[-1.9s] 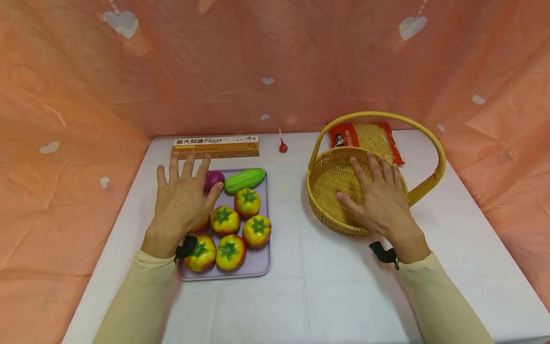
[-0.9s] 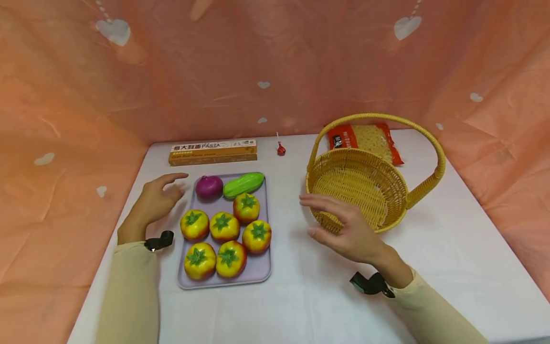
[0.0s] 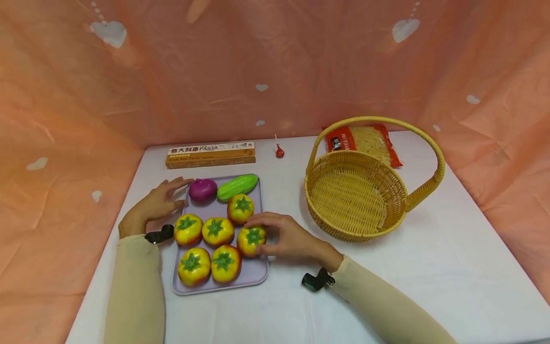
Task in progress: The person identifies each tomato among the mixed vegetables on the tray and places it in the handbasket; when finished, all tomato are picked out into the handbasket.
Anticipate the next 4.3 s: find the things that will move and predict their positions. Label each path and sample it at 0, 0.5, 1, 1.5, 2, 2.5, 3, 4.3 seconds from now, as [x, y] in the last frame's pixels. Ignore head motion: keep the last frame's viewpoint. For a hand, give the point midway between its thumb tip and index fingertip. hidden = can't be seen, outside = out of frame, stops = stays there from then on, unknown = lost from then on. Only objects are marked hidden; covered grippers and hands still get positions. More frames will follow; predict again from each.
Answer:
yellow-red tomato: [252, 241] [250, 241] [257, 233] [312, 187] [325, 190] [323, 200] [329, 208] [329, 208]
right hand: [248, 241] [247, 240] [256, 231] [313, 188] [324, 189] [323, 194] [313, 194] [220, 262]

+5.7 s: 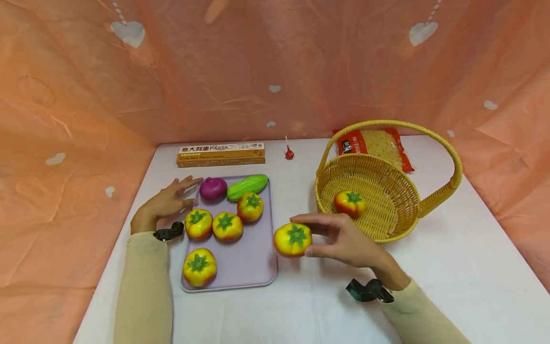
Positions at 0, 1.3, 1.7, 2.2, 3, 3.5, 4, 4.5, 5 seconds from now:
yellow-red tomato: [293, 240] [338, 198] [339, 205] [341, 210] stops
yellow-red tomato: [250, 207] [250, 207] [250, 207] [250, 207] [250, 207] [250, 208] [260, 216] [259, 216] [280, 222]
right hand: [297, 236] [339, 200] [339, 202] [335, 197] [254, 202] [246, 202] [254, 212] [253, 212] [276, 218]

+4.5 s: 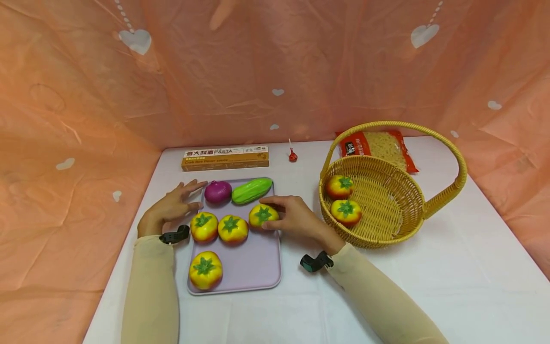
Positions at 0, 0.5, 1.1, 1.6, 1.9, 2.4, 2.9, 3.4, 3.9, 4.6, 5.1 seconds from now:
yellow-red tomato: [264, 218] [285, 223] [369, 219] [346, 206] [342, 206] [341, 211] stops
yellow-red tomato: [233, 230] [233, 230] [233, 230] [233, 230] [233, 230] [233, 230] [233, 230] [233, 230] [232, 230] [281, 235] [354, 217]
right hand: [258, 215] [281, 220] [363, 212] [343, 204] [338, 204] [341, 199] [299, 209] [244, 224] [230, 225] [282, 229] [356, 213]

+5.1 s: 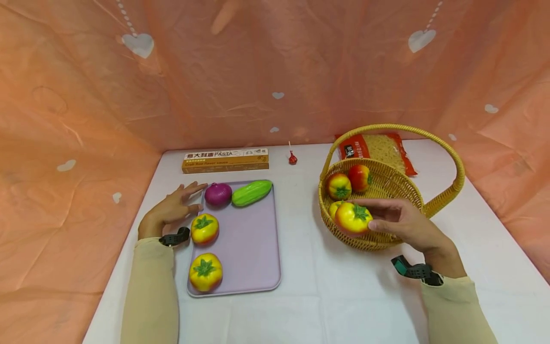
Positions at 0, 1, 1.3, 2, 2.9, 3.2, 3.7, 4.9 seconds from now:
yellow-red tomato: [353, 219] [356, 218] [363, 223] [341, 208] [337, 210] stops
yellow-red tomato: [205, 272] [205, 272] [205, 272] [205, 272] [205, 272] [205, 272] [204, 271] [332, 210]
right hand: [355, 215] [357, 214] [362, 218] [344, 204] [259, 230] [224, 263] [199, 273] [330, 213]

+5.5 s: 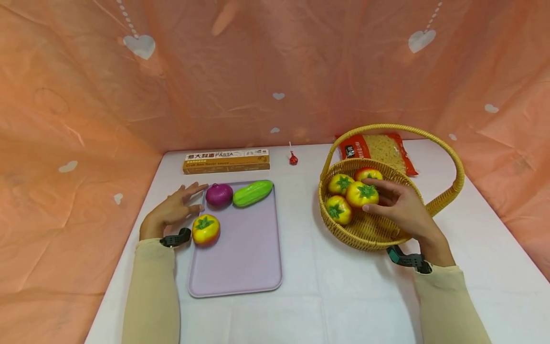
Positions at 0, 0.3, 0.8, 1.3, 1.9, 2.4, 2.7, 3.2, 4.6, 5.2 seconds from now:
yellow-red tomato: [362, 195] [364, 195] [361, 227] stops
yellow-red tomato: [205, 230] [205, 230] [205, 230] [205, 230] [205, 230] [205, 230] [206, 231] [205, 237] [361, 194] [362, 197]
right hand: [360, 194] [361, 193] [358, 187] [316, 192] [231, 210] [209, 226] [204, 227] [200, 234] [360, 188] [361, 186]

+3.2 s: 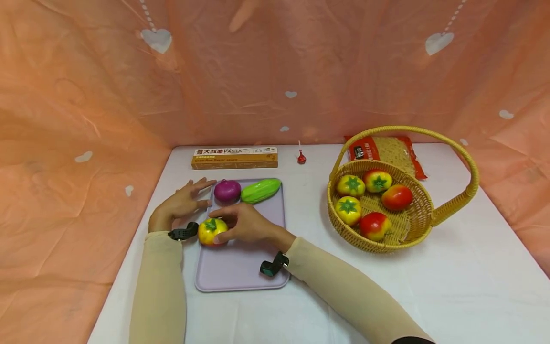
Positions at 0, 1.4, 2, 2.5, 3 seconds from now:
yellow-red tomato: [212, 232] [372, 195] [372, 198] [375, 202] [376, 204]
right hand: [208, 229] [371, 189] [371, 187] [373, 185] [380, 179]

